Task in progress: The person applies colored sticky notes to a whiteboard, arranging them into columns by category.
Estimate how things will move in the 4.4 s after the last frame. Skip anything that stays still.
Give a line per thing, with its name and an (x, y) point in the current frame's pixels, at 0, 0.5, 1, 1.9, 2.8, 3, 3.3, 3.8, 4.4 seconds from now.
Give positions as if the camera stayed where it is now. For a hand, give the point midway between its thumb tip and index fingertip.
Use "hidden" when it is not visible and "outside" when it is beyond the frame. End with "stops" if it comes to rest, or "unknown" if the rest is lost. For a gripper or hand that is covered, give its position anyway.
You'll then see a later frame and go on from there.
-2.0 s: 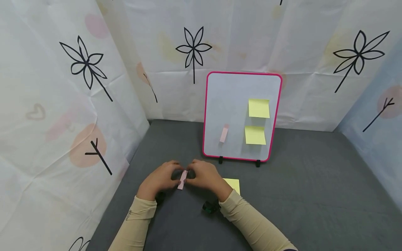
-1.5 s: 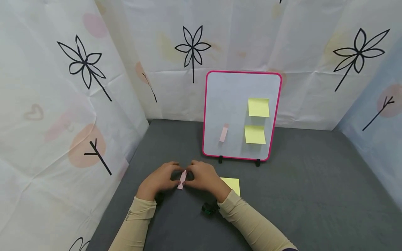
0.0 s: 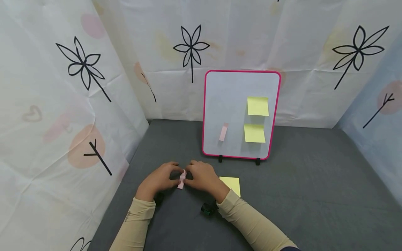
narrow pink sticky note: (183, 178) (183, 178) (183, 178) (183, 176) (185, 173) (186, 172) (186, 172) (187, 171) (189, 169)
right hand: (183, 178) (181, 180) (181, 177) (183, 174) (188, 170) (188, 170) (188, 170) stops

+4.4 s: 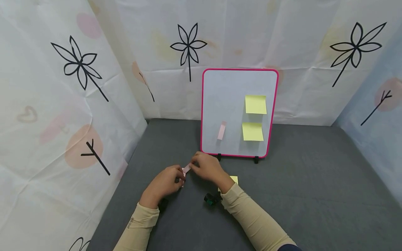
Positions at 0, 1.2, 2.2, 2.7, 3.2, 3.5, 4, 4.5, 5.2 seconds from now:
narrow pink sticky note: (187, 168) (190, 164) (197, 154) (205, 141) (217, 124) (222, 114) (228, 101) (226, 103) (226, 106)
left hand: (183, 184) (183, 183) (186, 179) (190, 171) (195, 158) (199, 150) (204, 143) (206, 135) (218, 116)
right hand: (189, 167) (193, 162) (199, 156) (208, 143) (220, 127) (226, 117) (232, 104) (230, 107) (227, 111)

